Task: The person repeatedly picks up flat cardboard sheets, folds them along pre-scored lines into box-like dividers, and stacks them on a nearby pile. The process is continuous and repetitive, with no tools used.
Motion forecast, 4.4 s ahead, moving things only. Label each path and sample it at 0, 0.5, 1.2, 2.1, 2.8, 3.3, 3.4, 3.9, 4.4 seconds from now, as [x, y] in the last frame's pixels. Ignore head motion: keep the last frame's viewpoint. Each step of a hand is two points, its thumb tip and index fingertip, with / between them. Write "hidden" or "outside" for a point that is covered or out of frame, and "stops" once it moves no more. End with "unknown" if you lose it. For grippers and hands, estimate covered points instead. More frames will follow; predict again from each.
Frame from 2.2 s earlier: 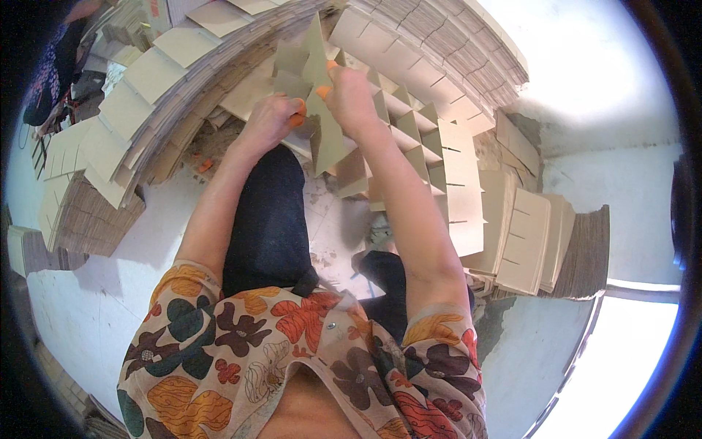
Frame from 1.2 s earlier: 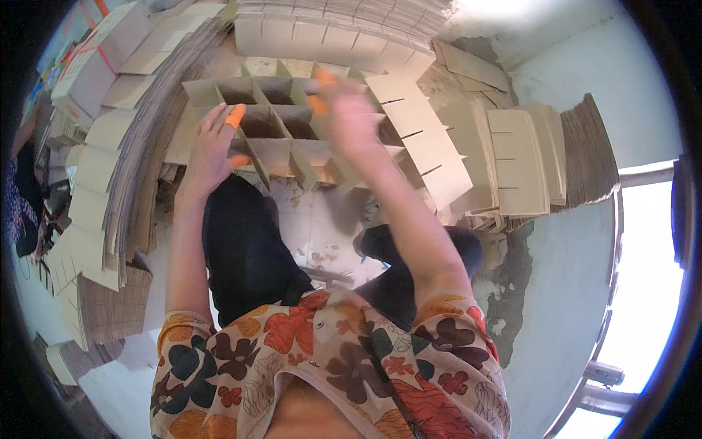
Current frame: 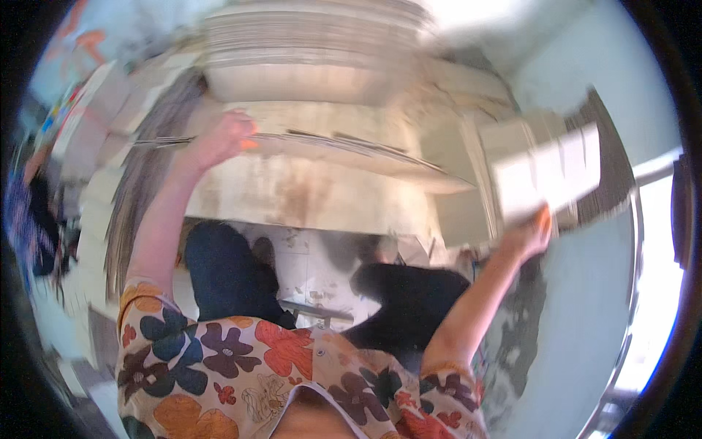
assembled cardboard divider grid: [302, 151] [117, 164] [131, 133] stops
short slotted cardboard sheet: [546, 176] [484, 159] [432, 121] [449, 96] [430, 93] [435, 84] [425, 82] stops
long slotted cardboard strip: hidden hidden [308, 90] [319, 90] [322, 123] stops
left hand: [250, 142]/[245, 137] [123, 173]/[122, 161] [244, 125]/[237, 118] [362, 84]/[364, 78] [381, 127]/[386, 124] [382, 138]/[388, 134] [379, 134]/[385, 128] [379, 137]/[385, 132] [374, 141]/[383, 135]
right hand: [545, 208]/[546, 204] [497, 185]/[491, 177] [446, 154]/[453, 140] [438, 142]/[450, 134] [426, 146]/[443, 125] [424, 148]/[439, 126] [424, 151]/[439, 127] [420, 150]/[433, 129] [417, 151]/[429, 129]

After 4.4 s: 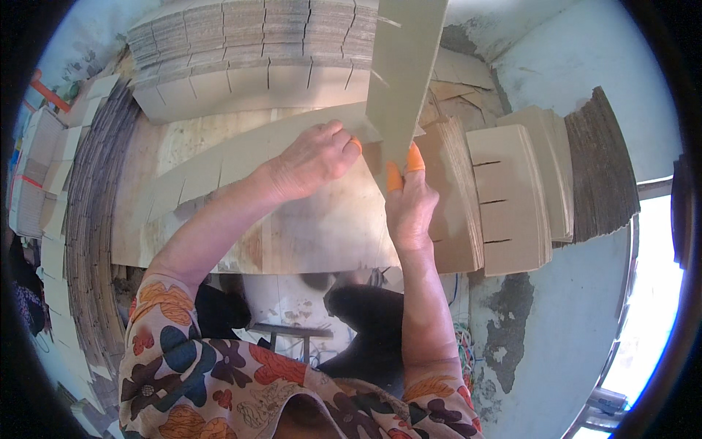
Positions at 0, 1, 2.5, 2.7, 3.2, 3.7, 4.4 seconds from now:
short slotted cardboard sheet: [403, 79] [393, 83] [392, 87] [389, 87] [398, 94] [381, 106] [378, 104]
long slotted cardboard strip: [252, 154] [256, 152] [306, 192] [304, 195] [306, 190] [298, 196] [293, 197]
long slotted cardboard strip: [254, 88] [254, 88] [265, 102] [259, 117] [305, 145] [298, 146] [293, 147]
left hand: [334, 160]/[344, 151] [332, 155]/[340, 146] [326, 88]/[330, 84] [329, 99]/[336, 96] [357, 105]/[346, 94] [318, 77]/[323, 62] [321, 68]/[323, 64]
right hand: [392, 169]/[409, 140] [390, 172]/[410, 139] [396, 181]/[408, 148] [397, 180]/[410, 148] [397, 189]/[413, 158] [388, 193]/[399, 165] [384, 194]/[398, 163]

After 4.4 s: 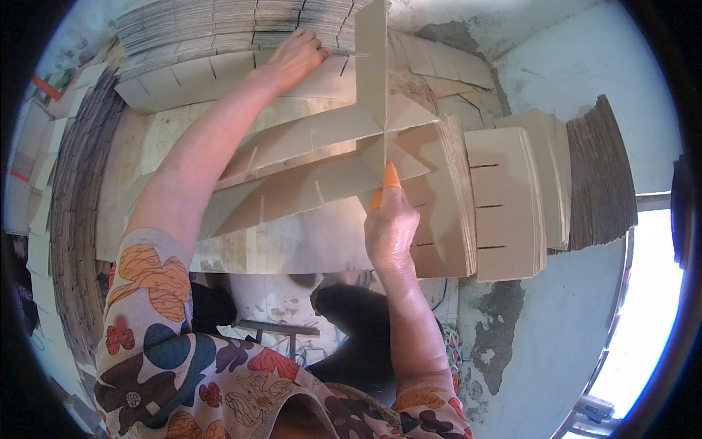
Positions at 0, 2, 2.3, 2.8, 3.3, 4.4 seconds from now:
short slotted cardboard sheet: [374, 99] [359, 162] [357, 160] [361, 170] [370, 171] [374, 191]
long slotted cardboard strip: [280, 195] [260, 256] [262, 254] [280, 261] [277, 269] [278, 272]
long slotted cardboard strip: [280, 143] [259, 219] [262, 218] [265, 214] [272, 226] [267, 232]
long slotted cardboard strip: [241, 77] [228, 158] [231, 160] [238, 180] [245, 188] [236, 190]
left hand: [316, 58]/[319, 54] [308, 125]/[312, 119] [306, 129]/[323, 124] [300, 150]/[292, 127] [217, 209]/[214, 197] [217, 239]/[211, 226]
right hand: [376, 194]/[393, 163] [386, 233]/[388, 196] [384, 235]/[385, 196] [398, 226]/[392, 196] [398, 233]/[394, 220] [435, 230]/[455, 219]

